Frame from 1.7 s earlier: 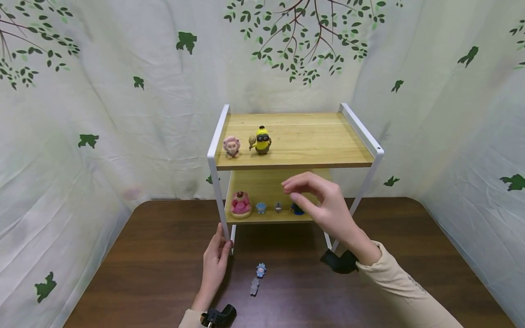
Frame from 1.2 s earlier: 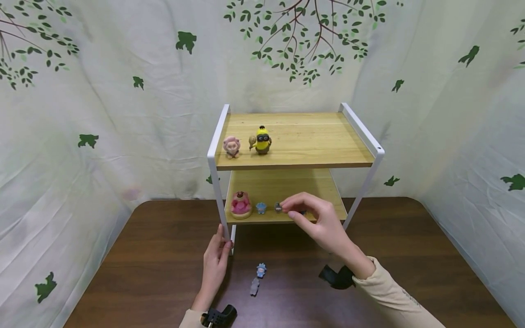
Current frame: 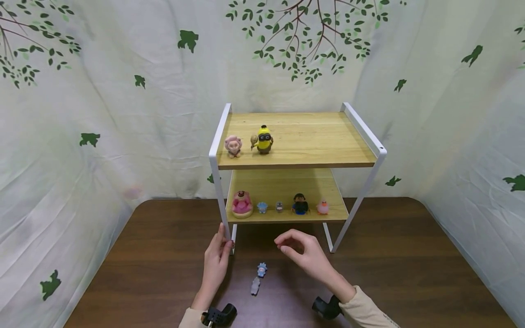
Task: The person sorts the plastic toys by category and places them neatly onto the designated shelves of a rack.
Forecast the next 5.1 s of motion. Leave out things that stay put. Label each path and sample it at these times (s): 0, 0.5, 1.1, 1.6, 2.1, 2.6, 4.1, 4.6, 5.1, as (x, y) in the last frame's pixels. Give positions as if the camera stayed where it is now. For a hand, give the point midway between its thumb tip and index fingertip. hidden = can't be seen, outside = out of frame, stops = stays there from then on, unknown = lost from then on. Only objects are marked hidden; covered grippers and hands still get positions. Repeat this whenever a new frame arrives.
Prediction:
small light blue figurine: (262, 270) (262, 270) (262, 270) (261, 270) (261, 271) (261, 272) (267, 271) (269, 269) (272, 262)
right hand: (270, 244) (264, 255) (260, 264) (257, 268) (252, 269) (251, 272) (258, 268) (259, 267) (262, 259)

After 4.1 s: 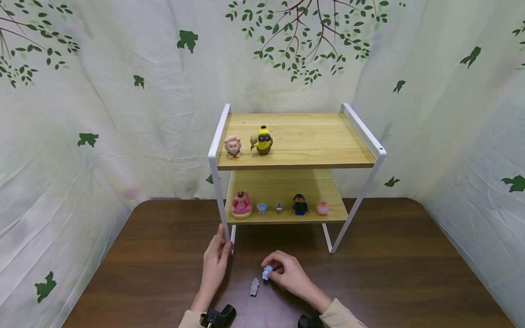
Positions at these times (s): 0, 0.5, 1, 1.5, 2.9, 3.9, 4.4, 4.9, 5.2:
small light blue figurine: (267, 272) (269, 270) (272, 263) (276, 258) (285, 239) (294, 220) (297, 210) (299, 201) (302, 194)
right hand: (257, 269) (258, 268) (262, 260) (266, 254) (274, 236) (284, 219) (288, 210) (290, 200) (293, 193)

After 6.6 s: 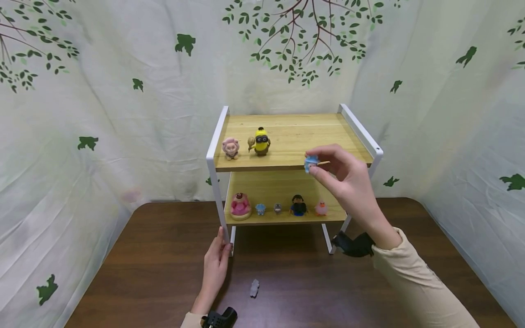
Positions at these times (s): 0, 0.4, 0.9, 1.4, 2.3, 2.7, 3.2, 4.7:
small light blue figurine: (311, 163) (309, 152) (306, 144) (303, 141) (299, 144) stops
right hand: (302, 163) (299, 151) (296, 142) (293, 138) (288, 141) (287, 144) (290, 140) (301, 159)

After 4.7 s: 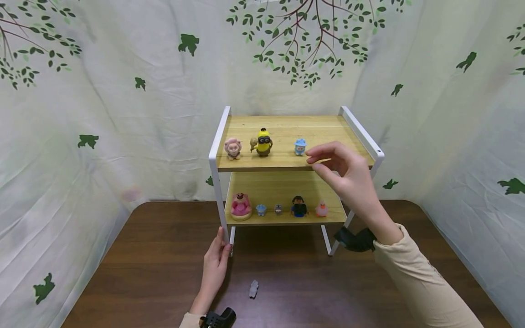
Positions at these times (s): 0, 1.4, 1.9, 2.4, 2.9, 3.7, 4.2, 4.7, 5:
right hand: (303, 160) (286, 203) (279, 219) (273, 236) (271, 243) (262, 263) (254, 277) (248, 285) (245, 290)

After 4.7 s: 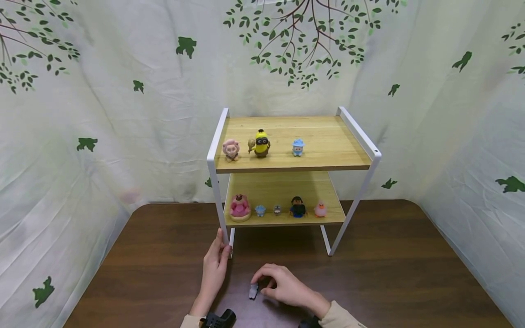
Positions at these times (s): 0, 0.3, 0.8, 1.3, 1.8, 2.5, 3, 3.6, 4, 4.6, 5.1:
small gray figurine: (253, 291) (253, 291) (251, 289) (252, 287) (252, 288) (257, 281) (263, 271) (269, 262) (274, 256) (280, 249) (286, 241)
right hand: (248, 286) (245, 291) (245, 292) (244, 288) (242, 289) (247, 281) (251, 271) (258, 262) (265, 257) (270, 249) (275, 240)

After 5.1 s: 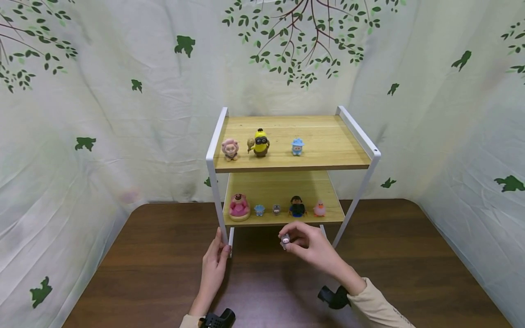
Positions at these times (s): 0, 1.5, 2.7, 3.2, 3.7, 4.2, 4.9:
small gray figurine: (285, 241) (304, 207) (316, 182) (326, 167) (330, 154) (333, 147) (332, 145)
right hand: (274, 240) (294, 207) (308, 181) (316, 165) (321, 151) (324, 143) (323, 140)

